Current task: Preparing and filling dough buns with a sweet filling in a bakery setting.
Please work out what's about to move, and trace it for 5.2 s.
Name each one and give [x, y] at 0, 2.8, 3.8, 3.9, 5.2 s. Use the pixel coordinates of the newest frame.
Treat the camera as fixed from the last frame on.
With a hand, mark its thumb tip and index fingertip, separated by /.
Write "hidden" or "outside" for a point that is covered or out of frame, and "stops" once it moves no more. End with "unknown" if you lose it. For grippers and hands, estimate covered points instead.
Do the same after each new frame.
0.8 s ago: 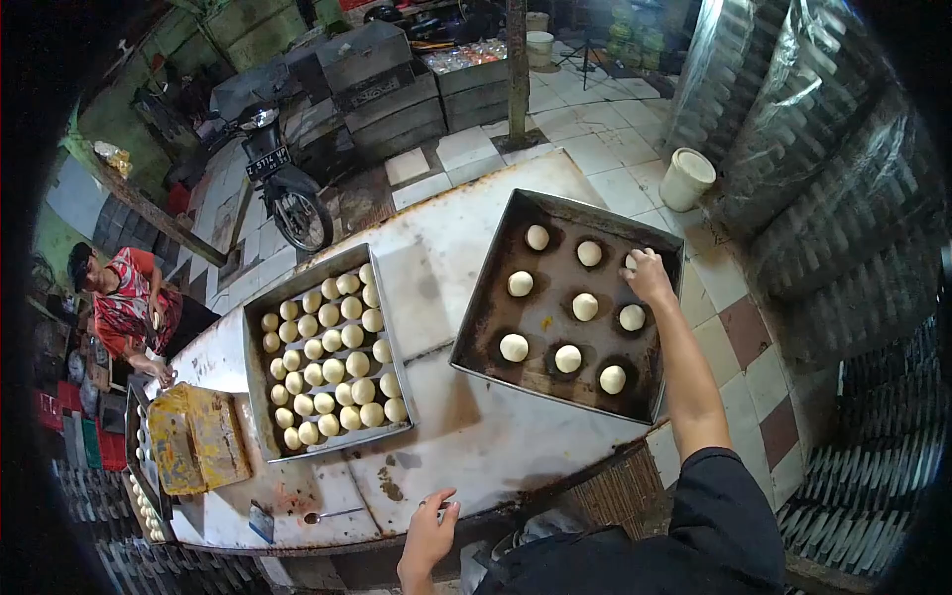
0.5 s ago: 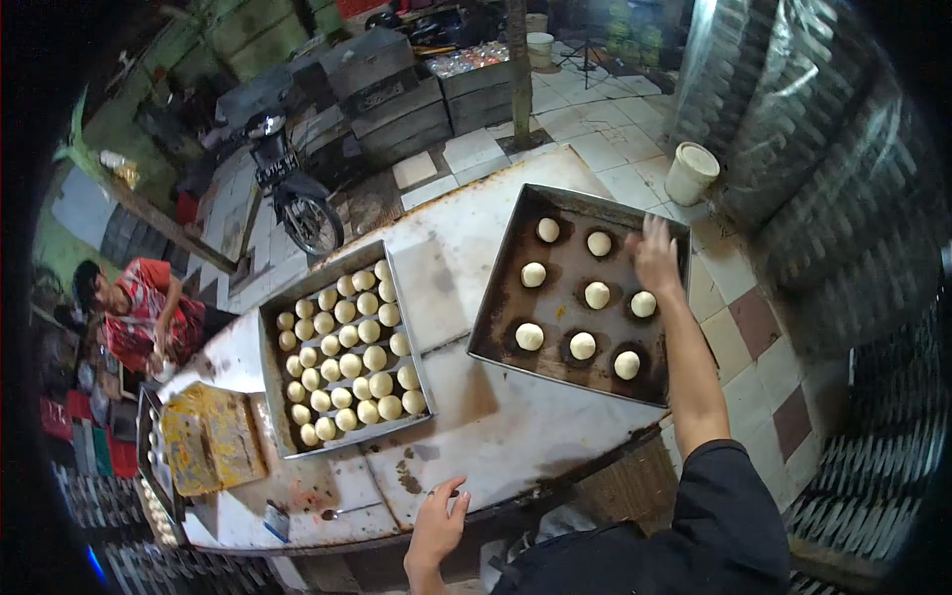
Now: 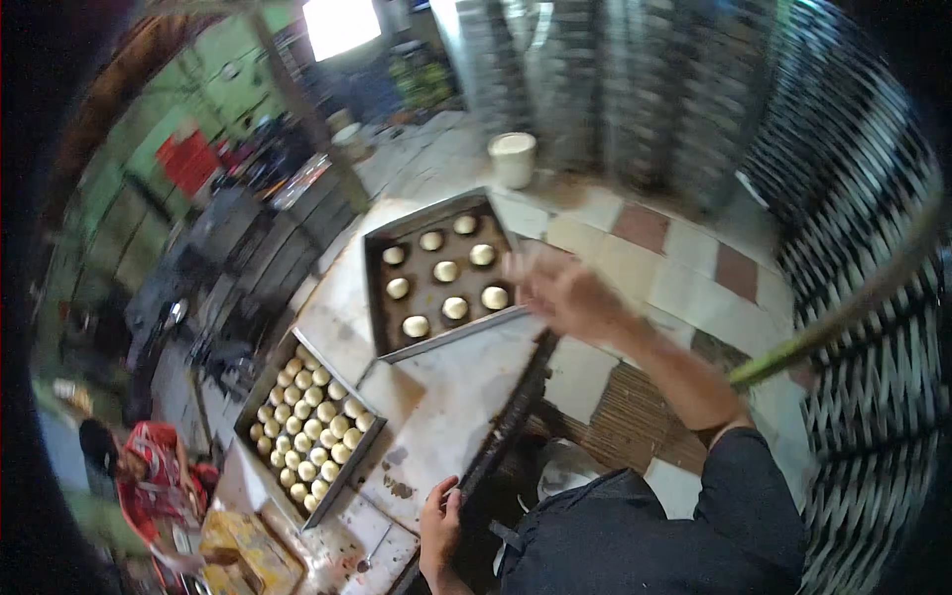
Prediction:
dark metal baking tray: hidden [758, 348] [445, 265] [447, 262] [427, 258]
round dough bun: [330, 472] [330, 472] [330, 472] [334, 468] outside
left hand: [457, 492]/[455, 478] outside [341, 477]/[340, 479] [343, 472]/[340, 475] outside
right hand: [526, 298]/[529, 277] [772, 444]/[768, 437] [509, 320]/[509, 324] [511, 320]/[512, 324] [390, 553]/[382, 549]

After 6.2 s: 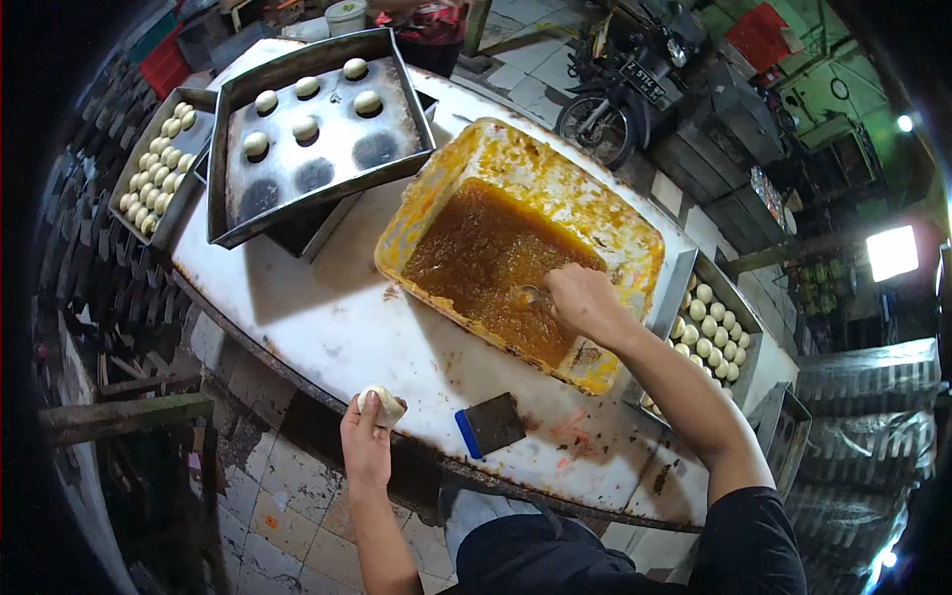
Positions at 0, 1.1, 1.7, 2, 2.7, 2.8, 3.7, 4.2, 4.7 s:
metal spoon: [538, 295] [619, 457] [631, 461] stops
round dough bun: [381, 405] [600, 480] outside outside [634, 588] [652, 581] [767, 470] [765, 454] [765, 454]
round dough bun: [682, 385] [682, 385] [682, 385] [682, 385] [682, 385] [682, 385] [682, 385] [691, 414] [616, 529]
left hand: [370, 392]/[384, 389] [599, 476]/[605, 457] outside outside [639, 589]/[643, 580] [661, 579]/[656, 575] [742, 472]/[738, 463] [692, 423]/[689, 408] [616, 518]/[616, 515]
right hand: [563, 294]/[565, 297] [625, 465]/[629, 462] outside outside outside/[646, 594] [663, 588]/[667, 583] [764, 477]/[776, 466] [730, 515]/[733, 508] [643, 524]/[637, 514]

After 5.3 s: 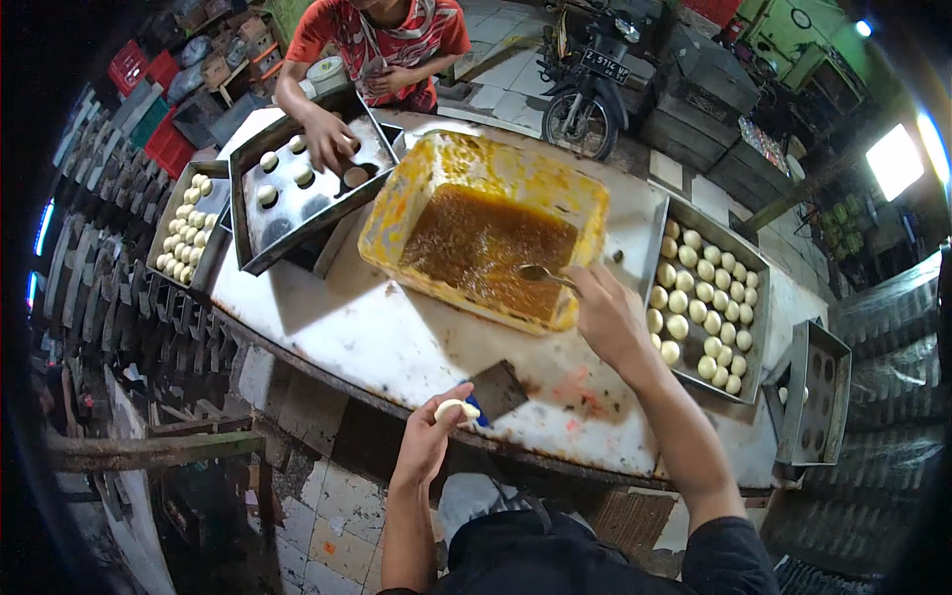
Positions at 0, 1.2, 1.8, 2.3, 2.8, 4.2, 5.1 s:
metal spoon: [549, 277] [611, 381] [650, 435] [660, 433] stops
round dough bun: [457, 411] [589, 393] [608, 478] outside outside [823, 409] [817, 400]
round dough bun: [707, 367] [707, 367] [707, 367] [707, 367] [707, 367] [707, 367] [686, 481]
left hand: [459, 405]/[463, 390] [584, 380]/[597, 373] [623, 506]/[614, 463] [454, 592]/[465, 578] outside [763, 402]/[758, 388] [701, 498]/[703, 485]
right hand: [584, 296]/[577, 285] [622, 405]/[626, 396] [639, 455]/[638, 429] outside outside [817, 417]/[828, 405] [729, 503]/[727, 493]

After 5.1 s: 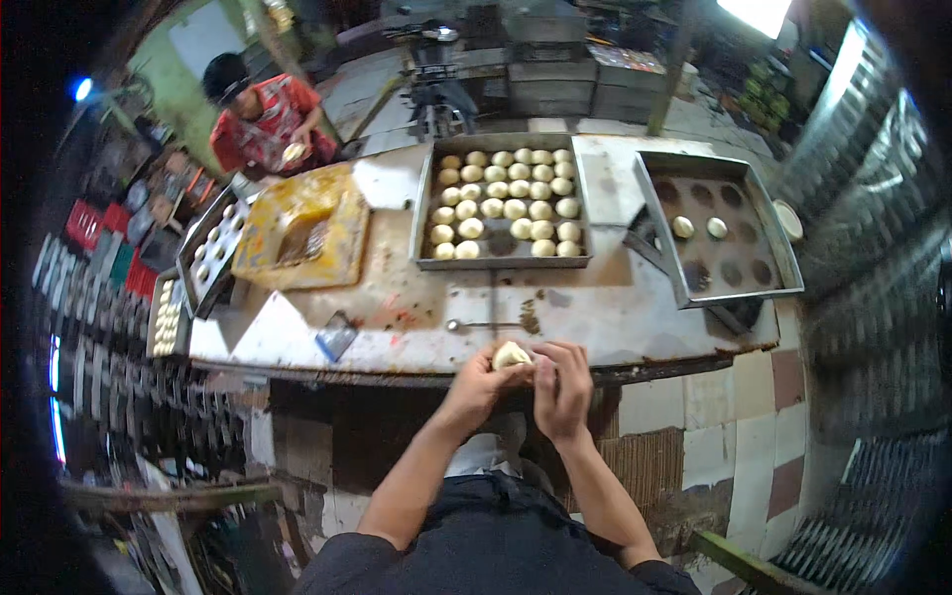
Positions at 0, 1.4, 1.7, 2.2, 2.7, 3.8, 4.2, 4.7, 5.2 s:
metal spoon: [482, 324] [315, 260] [308, 256] [340, 299] [456, 321] [471, 326] stops
round dough bun: [512, 358] [280, 341] [292, 326] [366, 315] [382, 355] [342, 529] [527, 494] [655, 397] [701, 271]
left hand: [524, 368]/[526, 354] [272, 326]/[281, 326] [275, 311]/[291, 314] [343, 304]/[358, 295] [375, 360]/[381, 345] [319, 534]/[329, 516] [511, 492]/[527, 482] [672, 384]/[665, 382] [564, 245]/[565, 227]
right hand: [548, 358]/[543, 348] [323, 252]/[327, 252] [317, 249]/[320, 249] [359, 306]/[358, 301] [463, 327]/[460, 317] [345, 537]/[336, 527] [528, 495]/[522, 485] [670, 378]/[658, 361] [703, 284]/[707, 264]

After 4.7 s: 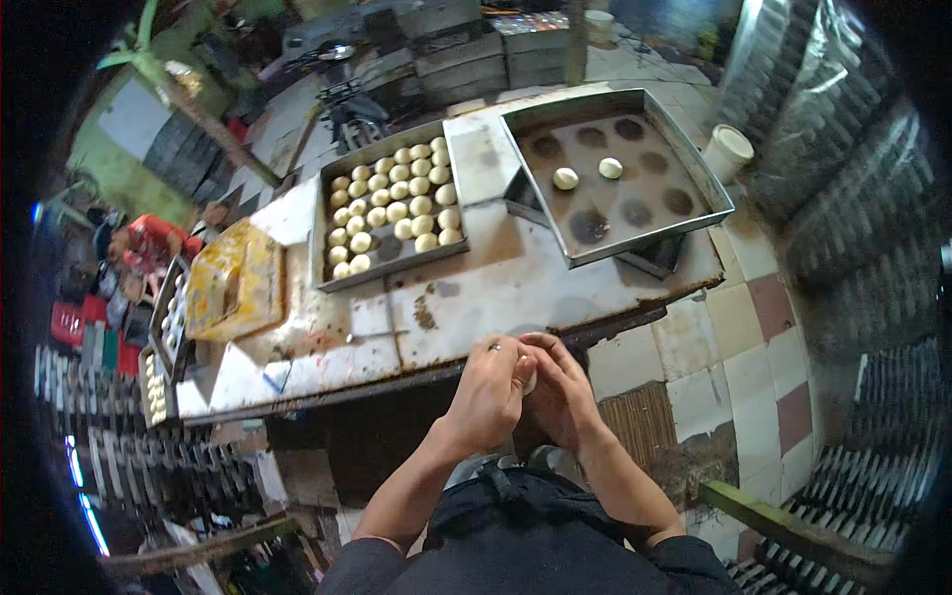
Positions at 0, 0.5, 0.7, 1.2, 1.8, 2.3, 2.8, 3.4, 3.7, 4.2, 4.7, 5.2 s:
metal spoon: [375, 335] [375, 335] [375, 335] [375, 335] [363, 327] [244, 299] [238, 293] [299, 331] [371, 328] stops
round dough bun: [528, 378] [591, 221] stops
round dough bun: [403, 229] [403, 229] [404, 233] [409, 318] [281, 406] [222, 374] [220, 360] [288, 336] [296, 361] [268, 497] [319, 549] [542, 478]
left hand: [535, 363]/[536, 360] [439, 234]/[440, 216] [408, 245]/[410, 228] [411, 315]/[422, 307] [276, 403]/[287, 395] [222, 372]/[228, 366] [219, 359]/[228, 353] [272, 339]/[289, 326] [293, 363]/[300, 347] [255, 491]/[265, 473] [311, 542]/[318, 529] [528, 471]/[541, 461]
right hand: [537, 355]/[529, 337] [596, 235]/[597, 211] [596, 238]/[593, 210] [454, 316]/[451, 306] [377, 326]/[377, 322] [250, 289]/[255, 288] [245, 286]/[246, 286] [311, 334]/[309, 329] [380, 331]/[378, 324] [286, 502]/[272, 498] [326, 554]/[319, 545] [547, 484]/[542, 477]

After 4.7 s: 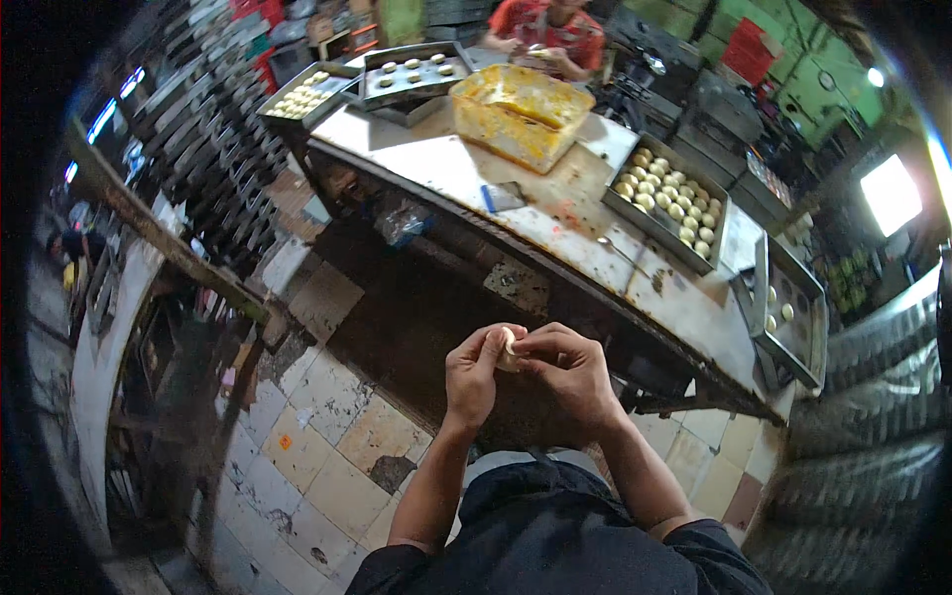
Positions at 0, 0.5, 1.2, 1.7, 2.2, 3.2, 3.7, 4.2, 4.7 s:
metal spoon: [620, 253] [620, 253] [620, 253] [620, 253] [620, 253] [520, 129] [513, 115] [580, 171] [617, 244]
round dough bun: [507, 350] [702, 425] [762, 367] [786, 340] stops
round dough bun: [687, 235] [687, 235] [687, 235] [679, 256] [666, 283] [465, 160] [482, 157] [563, 183] [569, 205]
left hand: [505, 335]/[522, 331] [713, 411]/[704, 417] [788, 357]/[792, 353] [678, 250]/[669, 234] [674, 279]/[678, 277] [468, 155]/[469, 160] [485, 149]/[490, 155] [551, 169]/[565, 180] [572, 206]/[573, 203]
right hand: [527, 359]/[526, 345] [712, 429]/[712, 423] [774, 368]/[766, 359] [772, 327]/[774, 324] [700, 285]/[695, 285] [532, 134]/[534, 137] [528, 122]/[526, 124] [581, 185]/[583, 182] [613, 253]/[618, 245]

